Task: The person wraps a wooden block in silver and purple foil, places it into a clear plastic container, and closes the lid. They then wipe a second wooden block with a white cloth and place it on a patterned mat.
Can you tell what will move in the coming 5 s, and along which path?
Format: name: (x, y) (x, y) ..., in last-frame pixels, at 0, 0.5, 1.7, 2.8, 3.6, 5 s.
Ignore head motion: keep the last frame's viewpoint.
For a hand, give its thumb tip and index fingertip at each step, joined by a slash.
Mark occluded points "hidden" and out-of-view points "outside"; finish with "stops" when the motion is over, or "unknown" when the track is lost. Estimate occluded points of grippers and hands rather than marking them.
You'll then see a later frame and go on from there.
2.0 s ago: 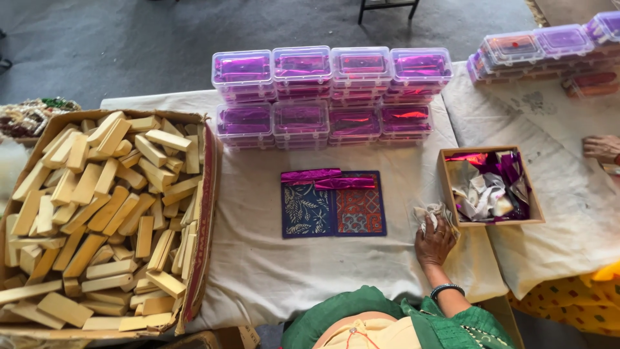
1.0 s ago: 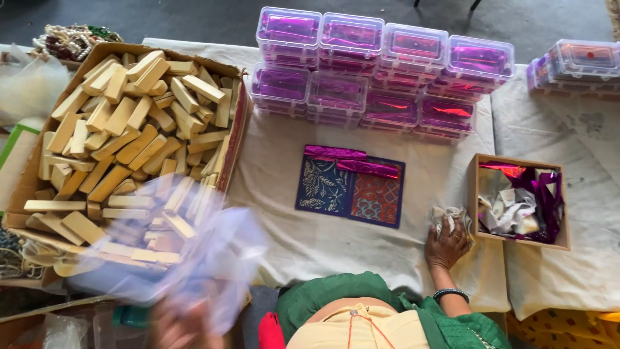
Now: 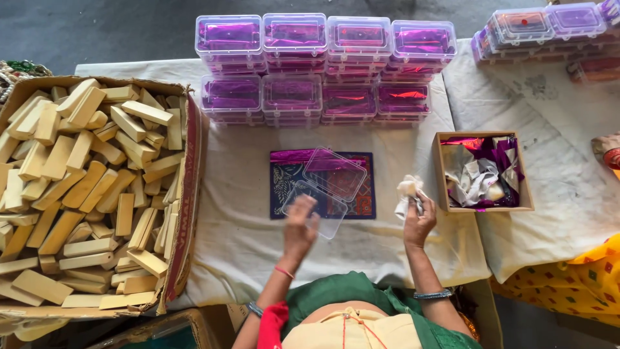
clear plastic container with hinged lid: (325, 192) (329, 193) (341, 185) (339, 217) (343, 216) (320, 186)
white cloth: (410, 195) (345, 197) (342, 205) (347, 207) (348, 188) (320, 220)
left hand: (316, 217)/(313, 199) (316, 221)/(308, 209) (329, 207)/(325, 196) (316, 212)/(317, 206) (322, 212)/(323, 211) (308, 199)/(303, 198)
right hand: (412, 198)/(417, 191) (350, 205)/(350, 195) (339, 215)/(333, 206) (352, 207)/(350, 200) (351, 203)/(347, 188) (325, 234)/(316, 229)

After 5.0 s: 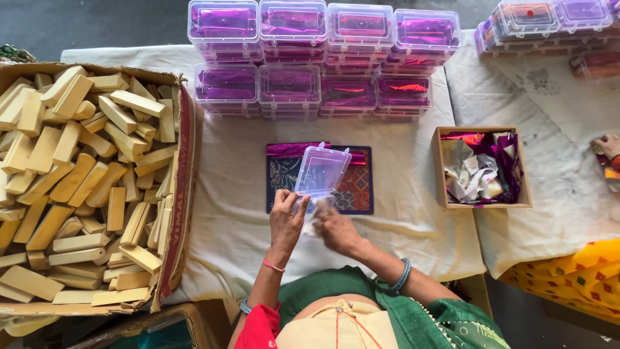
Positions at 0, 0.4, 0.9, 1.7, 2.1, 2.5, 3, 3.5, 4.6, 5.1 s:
clear plastic container with hinged lid: (321, 182) (324, 177) (292, 173) (288, 170) (329, 191) (312, 190) (279, 176) (298, 183) (322, 209) (313, 218)
white cloth: (319, 215) (320, 204) (310, 241) (334, 212) (333, 193) (342, 193) (339, 220) (341, 227) (417, 187) (417, 187)
left hand: (308, 196)/(303, 195) (313, 200)/(307, 197) (281, 195)/(279, 193) (262, 190)/(272, 188) (299, 192)/(305, 185) (285, 194)/(293, 192) (264, 197)/(268, 194) (279, 200)/(279, 191) (298, 202)/(300, 200) (288, 214)/(291, 214)
right hand: (324, 230)/(315, 224) (321, 218)/(318, 205) (315, 245)/(305, 234) (345, 215)/(342, 207) (346, 197)/(331, 188) (363, 183)/(349, 180) (348, 218)/(344, 213) (347, 228)/(344, 216) (351, 195)/(344, 187) (343, 157)/(344, 148)

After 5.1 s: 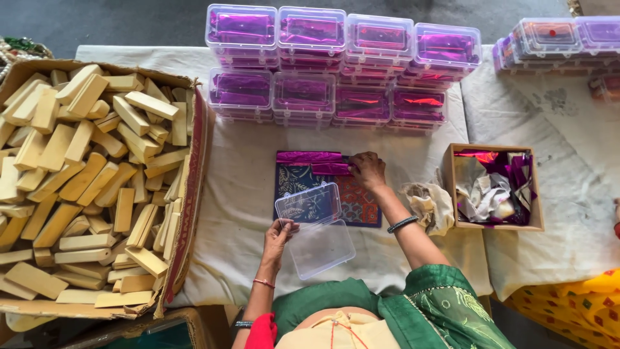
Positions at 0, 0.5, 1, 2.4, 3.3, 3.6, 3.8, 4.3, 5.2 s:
clear plastic container with hinged lid: (315, 229) (310, 227) (342, 202) (343, 197) stops
purple foil-wrapped block: (341, 169) (337, 176) (376, 189) (337, 209) (339, 208) (340, 208) (338, 208) (340, 207) (343, 205)
left hand: (289, 223)/(293, 223) (284, 223)/(287, 221) (318, 187)/(320, 184) (319, 215)/(318, 200) (317, 214)/(315, 199) (322, 218)/(316, 198) (321, 220)/(313, 200) (318, 221)/(314, 202) (310, 225)/(309, 201)
right hand: (348, 169)/(349, 160) (345, 184)/(346, 171) (385, 197)/(383, 187) (344, 214)/(344, 202) (361, 216)/(360, 208) (362, 215)/(362, 206) (361, 216)/(361, 206) (365, 215)/(369, 205) (312, 168)/(312, 160)

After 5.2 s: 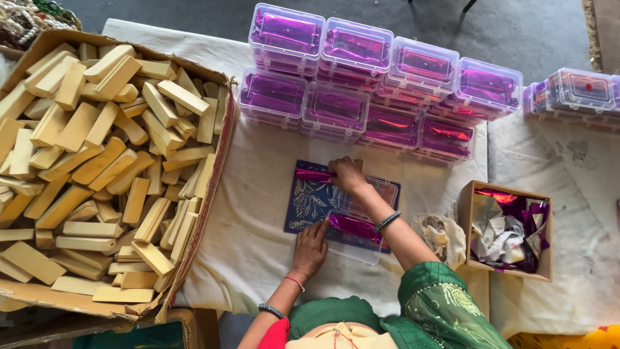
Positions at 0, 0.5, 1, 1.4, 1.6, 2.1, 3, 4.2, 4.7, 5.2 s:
clear plastic container with hinged lid: (362, 217) (361, 220) (364, 217) (368, 219) (366, 218) (363, 219) (364, 218) (363, 217) (357, 209) (352, 200)
purple foil-wrapped block: (355, 227) (355, 227) (355, 227) (355, 227) (355, 227) (355, 227) (355, 227) (360, 223) (354, 212) (351, 205)
purple foil-wrapped block: (325, 177) (320, 156) (360, 244) (357, 244) (356, 242) (356, 244) (355, 241) (355, 241) (352, 230) (350, 222)
left hand: (324, 241)/(326, 217) (327, 235)/(324, 216) (317, 224)/(317, 210) (334, 235)/(337, 222) (332, 234)/(334, 221) (333, 231)/(331, 225) (335, 233)/(334, 222) (341, 229)/(336, 210) (324, 228)/(330, 210) (334, 234)/(322, 205)
right hand: (331, 182)/(332, 173) (323, 164)/(323, 149) (362, 249)/(358, 235) (353, 247)/(352, 234) (351, 246)/(352, 234) (374, 259)/(377, 249) (376, 250)/(382, 244) (374, 244)/(378, 232) (377, 226)/(382, 214) (377, 183)/(386, 169)

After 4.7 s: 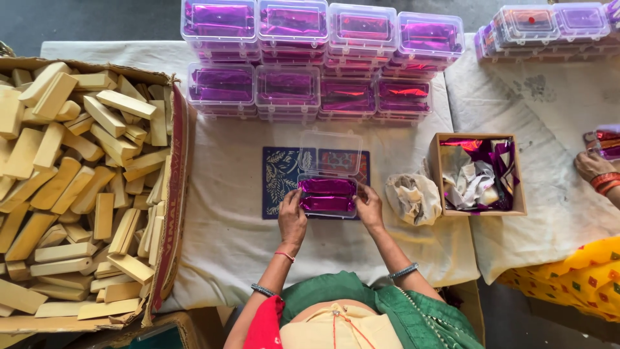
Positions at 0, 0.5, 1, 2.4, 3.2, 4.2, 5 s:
clear plastic container with hinged lid: (329, 182) (324, 175) (323, 178) (322, 185) (311, 179) (366, 116) (355, 91)
purple foil-wrapped block: (327, 186) (324, 180) (322, 178) (322, 179) (310, 172) (366, 109) (356, 86)
purple foil-wrapped block: (327, 204) (324, 197) (322, 194) (323, 194) (311, 186) (363, 124) (354, 99)
left hand: (299, 206)/(301, 188) (312, 211)/(294, 185) (315, 206)/(299, 184) (297, 197)/(294, 192) (283, 185)/(278, 182) (275, 196)/(284, 196) (279, 198)/(288, 201)
right hand: (353, 196)/(357, 183) (345, 154)/(352, 139) (363, 154)/(354, 152) (350, 194)/(353, 187) (334, 189)/(337, 182) (386, 133)/(385, 129) (377, 101)/(378, 100)

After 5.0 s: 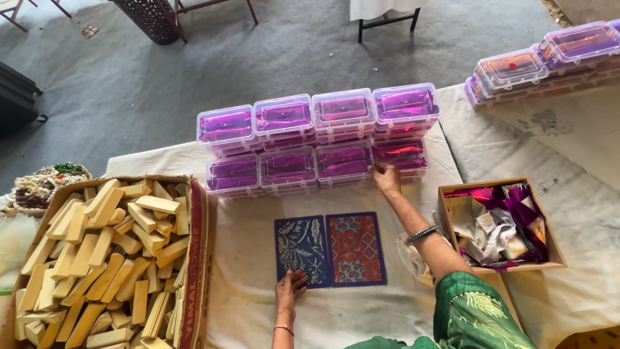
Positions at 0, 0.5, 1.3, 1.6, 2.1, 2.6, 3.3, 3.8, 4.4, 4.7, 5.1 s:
pale wooden block: (158, 344) (158, 344) (158, 344) (158, 344) (158, 344) (158, 344) (147, 344) (149, 338) (125, 345) outside (324, 253)
left hand: (289, 269)/(301, 270) (288, 268)/(299, 269) (330, 314)/(322, 295) (281, 336)/(273, 324) unknown
right hand: (369, 166)/(372, 164) (369, 185)/(377, 172) (419, 272)/(417, 256) (407, 277)/(409, 263) (403, 266)/(411, 257) (409, 268)/(411, 257) (408, 264)/(412, 250) (402, 262)/(410, 250) (401, 262)/(411, 250) (402, 262)/(411, 247) (411, 260)/(409, 247)

